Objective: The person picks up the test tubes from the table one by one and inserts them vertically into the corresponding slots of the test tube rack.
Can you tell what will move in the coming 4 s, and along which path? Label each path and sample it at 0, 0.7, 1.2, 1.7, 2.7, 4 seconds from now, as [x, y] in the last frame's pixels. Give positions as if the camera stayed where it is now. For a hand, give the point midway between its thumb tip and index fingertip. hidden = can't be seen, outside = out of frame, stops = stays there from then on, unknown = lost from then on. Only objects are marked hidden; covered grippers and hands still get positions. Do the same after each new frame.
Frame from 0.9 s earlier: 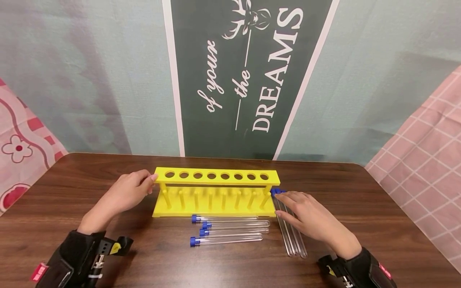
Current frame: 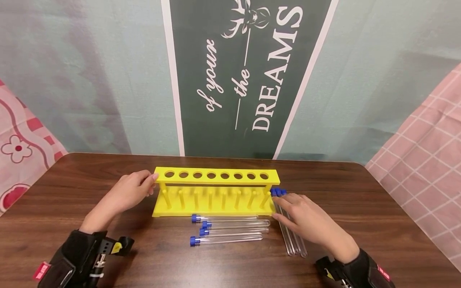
right hand: [279, 211] [275, 225] [266, 229] [240, 236] [221, 242] [221, 241]

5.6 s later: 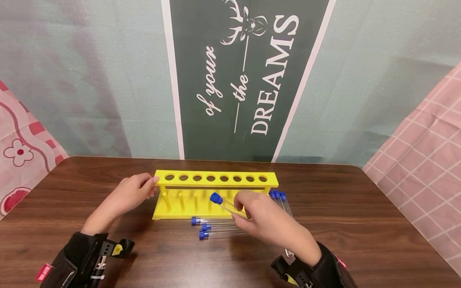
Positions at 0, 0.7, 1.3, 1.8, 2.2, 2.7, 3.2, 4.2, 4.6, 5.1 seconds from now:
clear test tube with blue cap: [236, 213] [243, 204] [248, 199] [246, 200] [247, 203] [241, 202] [229, 196] [205, 188] [197, 186] [189, 178]
right hand: [240, 216] [250, 205] [256, 201] [254, 202] [254, 205] [247, 202] [235, 197] [208, 188] [201, 186] [193, 178]

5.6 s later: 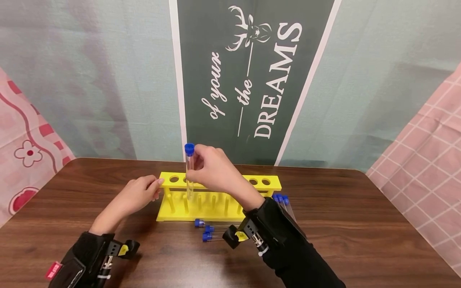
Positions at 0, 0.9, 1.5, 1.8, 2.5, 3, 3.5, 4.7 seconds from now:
clear test tube with blue cap: [189, 172] [181, 161] [177, 155] [176, 155] [174, 166] [174, 171] [175, 175] [172, 176]
right hand: [193, 171] [184, 159] [181, 152] [179, 153] [176, 164] [176, 170] [176, 175] [177, 177]

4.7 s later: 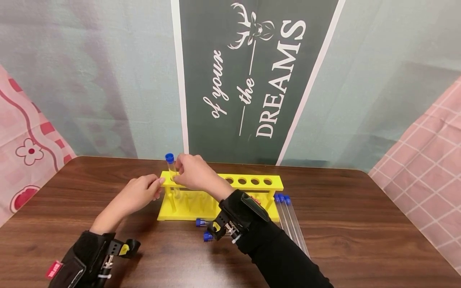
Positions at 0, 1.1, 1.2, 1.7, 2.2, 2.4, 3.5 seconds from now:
right hand: [178, 176] [192, 184] [193, 187] [200, 206] [213, 220] [218, 228] [231, 239]

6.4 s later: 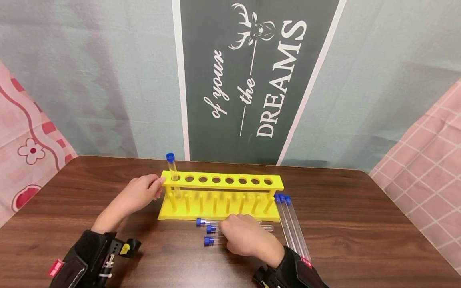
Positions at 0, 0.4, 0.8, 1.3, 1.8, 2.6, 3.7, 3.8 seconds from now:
clear test tube with blue cap: [235, 241] [235, 238] [237, 234] [239, 232] [237, 231] [232, 227] [233, 221] [233, 221]
right hand: [235, 241] [236, 240] [236, 238] [237, 236] [239, 233] [235, 226] [239, 221] [239, 222]

